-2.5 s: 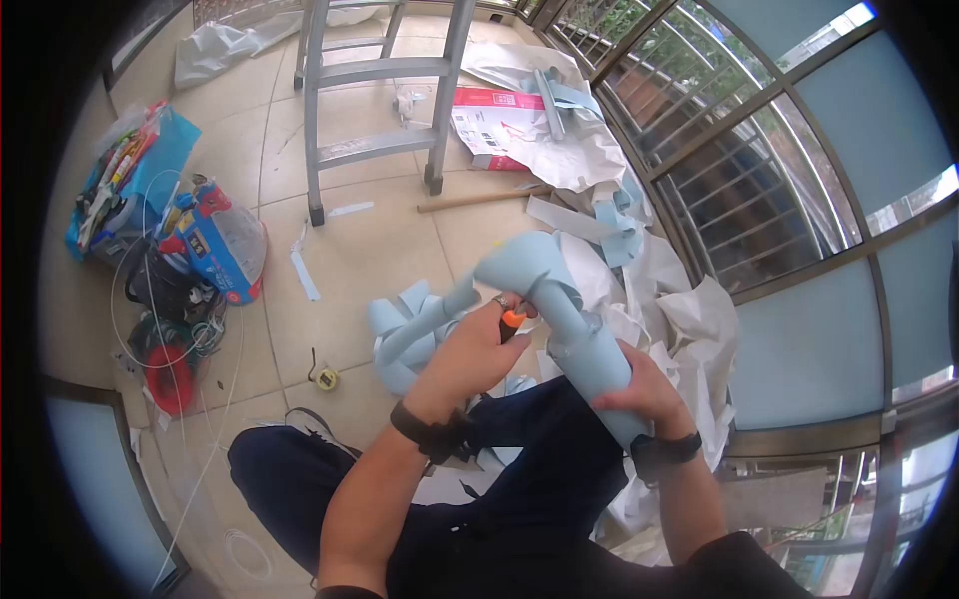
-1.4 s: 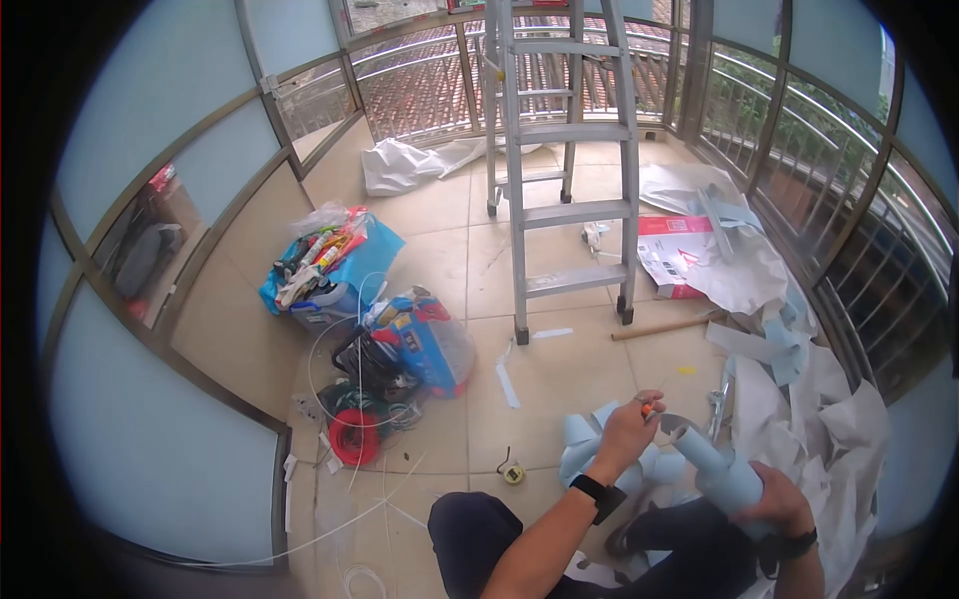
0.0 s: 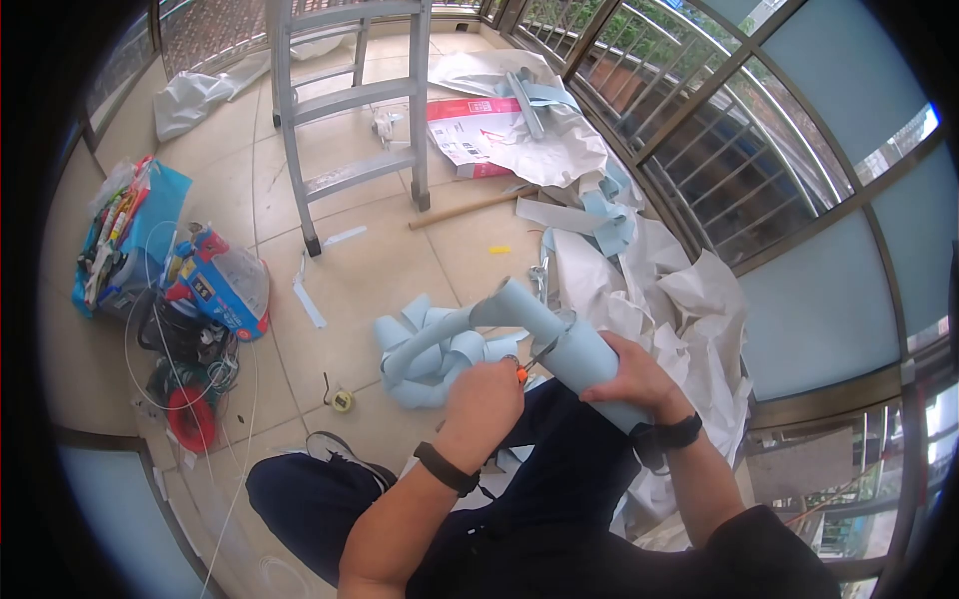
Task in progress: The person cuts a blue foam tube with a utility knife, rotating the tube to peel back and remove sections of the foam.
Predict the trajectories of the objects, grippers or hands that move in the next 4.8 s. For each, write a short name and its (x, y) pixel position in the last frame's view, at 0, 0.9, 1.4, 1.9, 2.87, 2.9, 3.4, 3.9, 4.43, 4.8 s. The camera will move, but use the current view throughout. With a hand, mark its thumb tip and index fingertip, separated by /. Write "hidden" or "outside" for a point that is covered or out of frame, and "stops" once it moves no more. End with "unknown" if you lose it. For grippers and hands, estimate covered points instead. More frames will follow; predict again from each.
light blue foam tube roll: (584, 359) (598, 363) (598, 376) (606, 370) (597, 370) (600, 369) (595, 374) (598, 371) (601, 371) (591, 366)
orange and black utility knife: (521, 374) (524, 375) (488, 373) (520, 375) (479, 370) (480, 372) (461, 329) (473, 344) (516, 358) (502, 347)
left hand: (521, 378)/(507, 377) (521, 375)/(512, 372) (488, 375)/(477, 376) (515, 376)/(516, 366) (481, 364)/(472, 356) (479, 366)/(470, 359) (491, 344)/(487, 328) (491, 342)/(476, 333) (522, 357)/(510, 351) (504, 347)/(498, 343)
right hand: (585, 398)/(586, 344) (601, 401)/(589, 345) (603, 414)/(582, 355) (614, 405)/(586, 350) (618, 402)/(579, 359) (622, 399)/(581, 357) (619, 401)/(579, 356) (622, 388)/(584, 354) (624, 391)/(575, 358) (613, 389)/(570, 359)

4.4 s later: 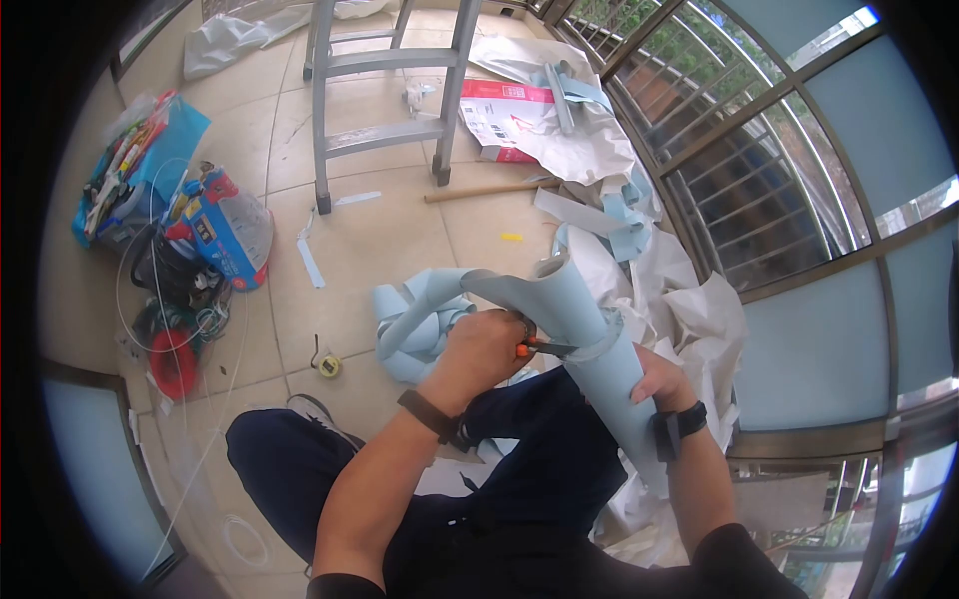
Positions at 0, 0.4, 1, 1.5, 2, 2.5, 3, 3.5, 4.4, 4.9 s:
orange and black utility knife: (524, 349) (510, 335) (473, 361) (466, 315) (506, 346) (520, 349) (499, 332) (487, 384) (448, 312) (432, 304)
left hand: (531, 349)/(519, 341) (512, 335)/(506, 330) (481, 384)/(469, 374) (492, 338)/(476, 337) (517, 320)/(502, 319) (522, 353)/(510, 342) (497, 337)/(485, 335) (489, 395)/(474, 388) (482, 341)/(473, 335) (464, 333)/(465, 323)
right hand: (632, 400)/(584, 358) (621, 396)/(578, 358) (630, 395)/(577, 354) (632, 397)/(580, 363) (636, 390)/(579, 357) (636, 392)/(580, 358) (624, 396)/(571, 367) (634, 388)/(573, 366) (628, 384)/(572, 367) (605, 394)/(606, 329)

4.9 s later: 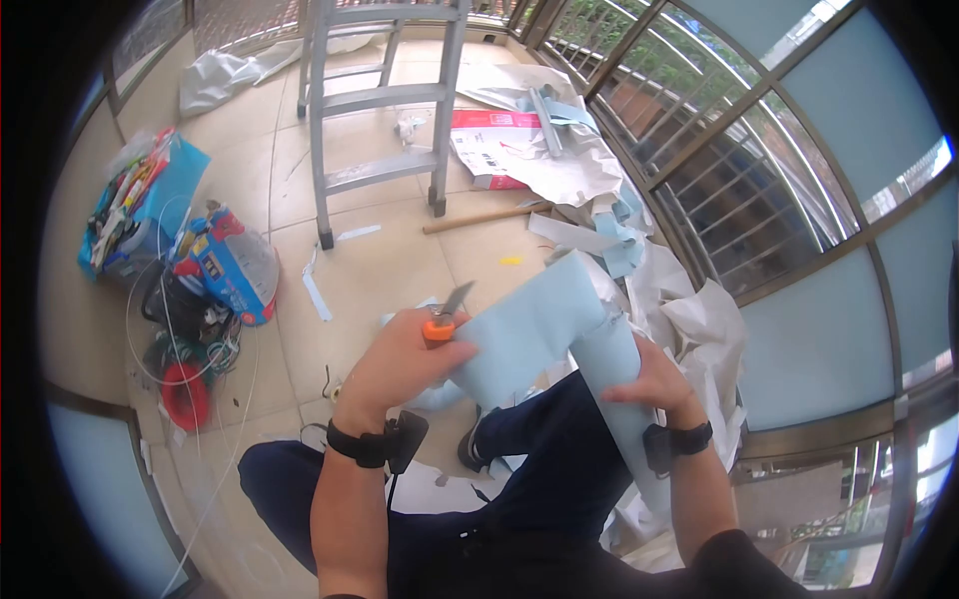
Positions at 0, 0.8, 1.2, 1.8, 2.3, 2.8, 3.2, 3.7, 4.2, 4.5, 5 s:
light blue foam tube roll: (611, 367) (577, 375) (574, 376) (572, 382) (560, 388) (598, 372) (585, 386) (576, 390) (565, 400) (579, 390) (613, 374)
orange and black utility knife: (439, 328) (373, 322) (377, 335) (503, 376) (509, 390) (461, 441) (486, 377) (456, 338) (491, 256) (464, 248) (515, 379)
left hand: (469, 352)/(469, 343) (417, 348)/(415, 326) (422, 364)/(419, 341) (513, 382)/(499, 370) (510, 399)/(494, 394) (462, 453)/(450, 453) (500, 377)/(486, 348) (494, 360)/(483, 324) (495, 288)/(490, 270) (472, 267)/(460, 251) (530, 384)/(513, 377)
right hand: (602, 400)/(600, 341) (564, 402)/(584, 348) (563, 404)/(584, 352) (566, 399)/(589, 354) (563, 406)/(579, 362) (586, 396)/(617, 350) (579, 404)/(605, 360) (572, 417)/(591, 367) (566, 425)/(580, 373) (579, 416)/(594, 363) (633, 397)/(589, 361)

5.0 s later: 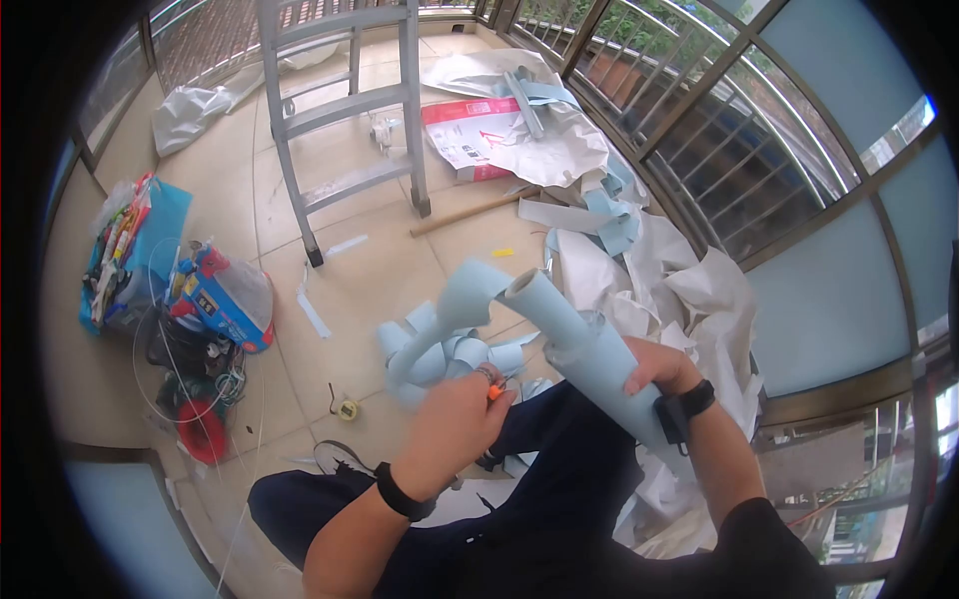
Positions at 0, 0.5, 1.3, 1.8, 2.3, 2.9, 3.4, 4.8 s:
light blue foam tube roll: (604, 371) (589, 386) (601, 380) (591, 388) (599, 385) (592, 393) (597, 398) (589, 404)
orange and black utility knife: (496, 391) (525, 382) (476, 410) (513, 388) (469, 391) (504, 387) (477, 385) (492, 396)
left hand: (511, 395)/(493, 388) (522, 385)/(510, 384) (474, 411)/(460, 415) (506, 392)/(498, 382) (468, 399)/(460, 399) (500, 387)/(499, 377) (475, 383)/(472, 375) (495, 384)/(491, 381)
right hand: (625, 396)/(579, 358) (605, 403)/(566, 379) (621, 393)/(571, 368) (611, 399)/(562, 376) (621, 404)/(563, 378) (620, 400)/(558, 384) (636, 404)/(563, 396) (634, 407)/(553, 406)

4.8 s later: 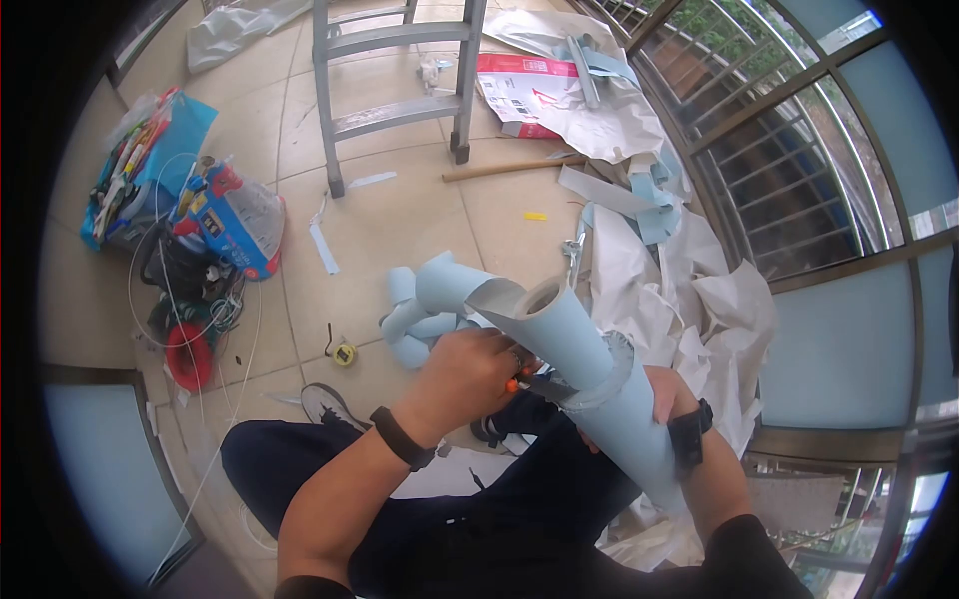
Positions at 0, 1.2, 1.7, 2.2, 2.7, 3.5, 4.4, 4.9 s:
light blue foam tube roll: (617, 410) (587, 403) (571, 421) (572, 406) (599, 394) (588, 422) (591, 381) (600, 407)
orange and black utility knife: (515, 382) (441, 319) (419, 312) (395, 249) (469, 311) (407, 265) (514, 378) (507, 382)
left hand: (520, 369)/(517, 365) (467, 348)/(463, 330) (458, 355)/(449, 325) (401, 276)/(396, 263) (490, 326)/(479, 268) (438, 298)/(432, 265) (556, 386)/(502, 329) (557, 393)/(501, 317)
right hand: (666, 425)/(576, 403) (628, 414)/(558, 386) (600, 421)/(546, 387) (598, 431)/(549, 394) (631, 412)/(569, 373) (601, 445)/(562, 385) (563, 411)/(615, 354) (597, 416)/(576, 377)

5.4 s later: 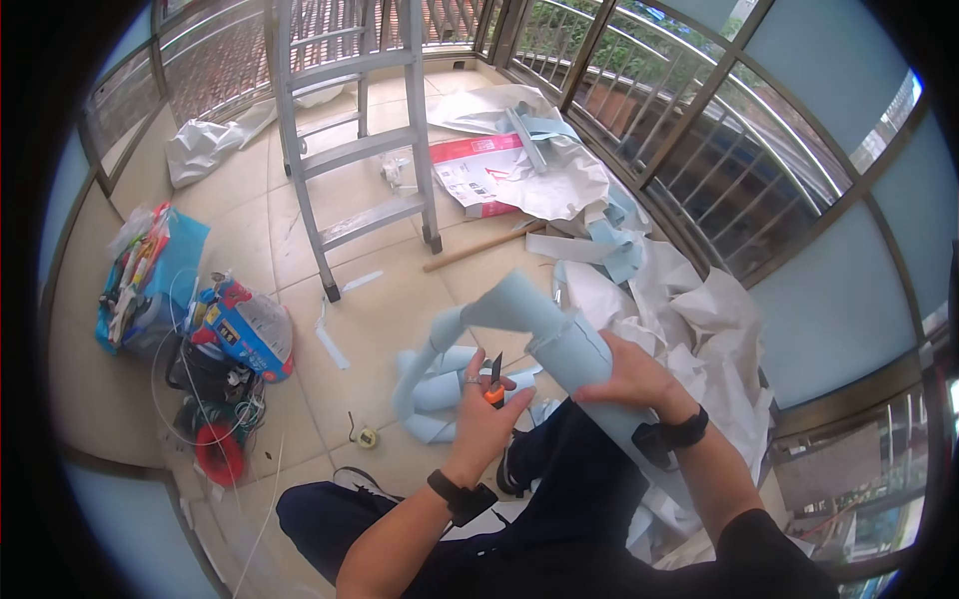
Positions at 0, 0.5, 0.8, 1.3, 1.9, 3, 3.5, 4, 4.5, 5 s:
light blue foam tube roll: (581, 364) (556, 401) (574, 409) (570, 397) (567, 404) (556, 409) (546, 394) (547, 398) (554, 384) (556, 392)
orange and black utility knife: (494, 394) (485, 398) (495, 400) (489, 406) (511, 430) (511, 423) (489, 441) (511, 427) (473, 451) (513, 418)
left hand: (526, 395)/(481, 355) (528, 391)/(492, 362) (541, 394)/(500, 361) (525, 409)/(478, 367) (548, 423)/(490, 380) (551, 429)/(506, 387) (498, 445)/(481, 411) (523, 429)/(503, 437) (483, 445)/(469, 454) (521, 411)/(503, 424)
right hand: (578, 402)/(580, 351) (544, 430)/(567, 377) (566, 302)/(574, 266) (533, 331)/(520, 338) (522, 338)/(509, 326) (466, 382)/(467, 356) (479, 364)/(478, 346) (479, 363)/(477, 343) (495, 350)/(488, 333) (488, 356)/(482, 337)

